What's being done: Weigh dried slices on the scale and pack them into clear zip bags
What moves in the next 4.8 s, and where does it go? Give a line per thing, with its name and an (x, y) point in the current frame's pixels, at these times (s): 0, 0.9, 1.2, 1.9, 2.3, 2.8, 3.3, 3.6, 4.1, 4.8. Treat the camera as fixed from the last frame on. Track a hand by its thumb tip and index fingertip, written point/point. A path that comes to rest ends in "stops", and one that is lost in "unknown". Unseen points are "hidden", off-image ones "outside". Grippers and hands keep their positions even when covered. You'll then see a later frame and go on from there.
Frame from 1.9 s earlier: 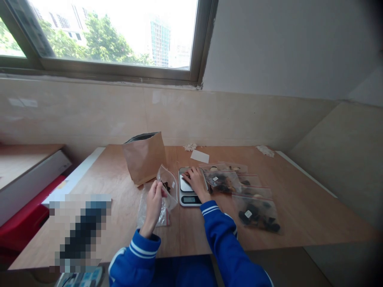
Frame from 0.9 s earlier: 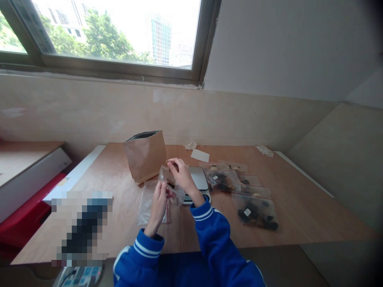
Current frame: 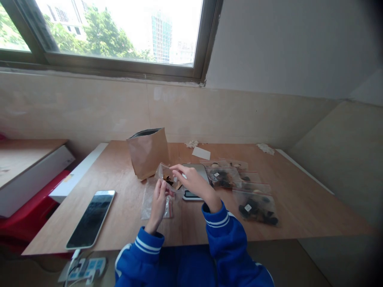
clear zip bag: (169, 182) (171, 189) (175, 203) (179, 205) (179, 204) (180, 205) stops
left hand: (167, 181)/(168, 188) (158, 186)/(154, 182) (158, 187)/(163, 185) (162, 191)/(164, 190) (162, 192)/(162, 193) (162, 193)/(163, 192) (167, 195)/(167, 195) (166, 195)/(166, 196) (169, 195)/(170, 194) (174, 196)/(174, 197)
right hand: (174, 172)/(168, 171) (184, 187)/(184, 177) (192, 190)/(187, 191) (204, 192)/(194, 189) (200, 193)/(195, 191) (202, 196)/(197, 195) (200, 196)/(197, 194) (200, 196)/(198, 195) (195, 196)/(195, 195) (192, 197)/(191, 195)

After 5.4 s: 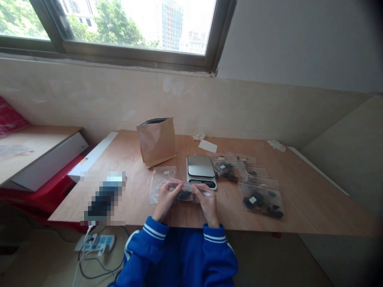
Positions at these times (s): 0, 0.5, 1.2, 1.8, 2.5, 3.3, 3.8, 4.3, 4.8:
brown kraft paper pouch: (157, 142) (157, 142) (157, 142) (157, 142) (159, 141) (167, 160) (166, 166) (165, 164) (168, 161)
clear zip bag: (186, 194) (184, 193) (188, 190) (199, 186) (236, 180) stops
left hand: (182, 184)/(182, 183) (180, 184)/(181, 185) (181, 180)/(182, 180) (180, 169)/(185, 173) (149, 123)/(145, 119) (155, 166)/(153, 169) (168, 185)/(169, 186) (165, 180)/(165, 180) (159, 168)/(159, 169)
right hand: (193, 187)/(192, 187) (184, 184)/(184, 186) (194, 179)/(192, 185) (218, 173)/(214, 181) (237, 167)/(237, 161) (168, 175)/(163, 174) (159, 168)/(158, 163) (153, 165)/(155, 160) (175, 174)/(161, 166)

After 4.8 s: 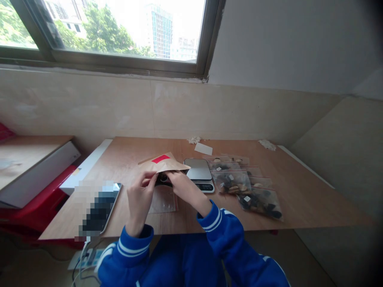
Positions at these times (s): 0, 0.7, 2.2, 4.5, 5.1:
brown kraft paper pouch: (165, 167) (173, 159) (170, 155) (169, 165) (168, 160)
pile of dried slices: hidden (188, 162) (198, 164) stops
left hand: (157, 176)/(157, 176) (165, 161)/(164, 162) (162, 150)/(160, 151) (165, 180)/(165, 179) (166, 172)/(166, 171)
right hand: (173, 180)/(159, 173) (183, 164)/(178, 162) (197, 163)/(194, 161) unknown

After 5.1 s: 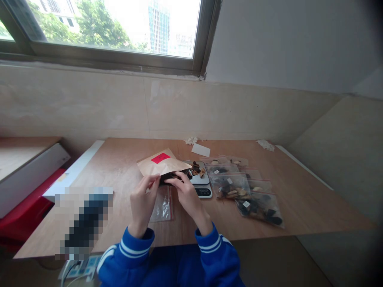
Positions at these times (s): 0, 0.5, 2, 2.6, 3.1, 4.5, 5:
left hand: (159, 180)/(160, 178) (159, 166)/(158, 165) (159, 168)/(158, 167) (160, 170)/(160, 169) (161, 170)/(161, 170) (156, 185)/(157, 182) (155, 190)/(156, 187)
right hand: (176, 183)/(164, 181) (202, 176)/(198, 174) (204, 178)/(205, 179) (193, 190)/(194, 186) (196, 177)/(196, 180) unknown

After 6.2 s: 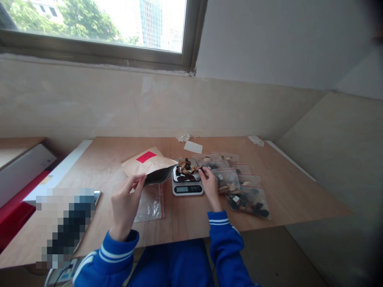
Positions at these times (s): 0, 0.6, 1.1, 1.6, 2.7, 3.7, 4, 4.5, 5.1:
brown kraft paper pouch: (150, 165) (150, 165) (150, 164) (152, 159) (140, 149) stops
clear zip bag: (150, 203) (150, 203) (150, 203) (150, 203) (148, 197) (154, 182) (159, 180) (164, 182) (164, 182)
left hand: (145, 179)/(144, 177) (144, 178)/(143, 176) (144, 176)/(142, 174) (140, 158)/(139, 157) (163, 198)/(157, 204) (150, 178)/(150, 190) (155, 175)/(154, 188) (162, 177)/(160, 188) (156, 178)/(160, 186)
right hand: (199, 170)/(198, 170) (208, 176)/(206, 176) (209, 179)/(211, 174) (203, 167)/(203, 163) (190, 215)/(182, 218) (183, 175)/(194, 169) (185, 175)/(195, 169) (194, 169)/(193, 169) (173, 162)/(168, 163)

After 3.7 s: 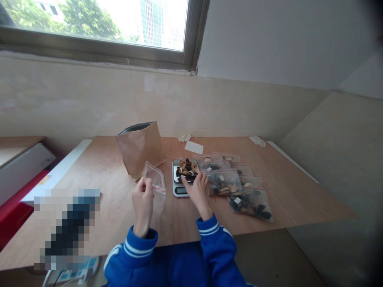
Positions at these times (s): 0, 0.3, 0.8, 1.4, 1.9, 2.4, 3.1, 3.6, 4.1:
clear zip bag: (154, 183) (159, 182) (165, 183) (164, 183) (163, 183) (164, 184) (164, 184) (162, 183) (162, 190)
pile of dried slices: (187, 170) (188, 170) (186, 166) (186, 166) (182, 168) (185, 164) (163, 178) (161, 186) (161, 194)
left hand: (150, 179)/(150, 191) (155, 176)/(154, 189) (162, 178)/(161, 190) (156, 179)/(160, 187) (156, 178)/(159, 190) (158, 179)/(161, 189) (157, 180)/(161, 187) (154, 181)/(159, 192) (154, 186)/(159, 196)
right hand: (184, 176)/(195, 170) (186, 175)/(195, 169) (195, 169)/(194, 170) (174, 163)/(169, 164) (176, 171)/(178, 168) (181, 156)/(181, 161) (161, 170)/(161, 174) (186, 170)/(187, 166) (176, 164)/(172, 163)

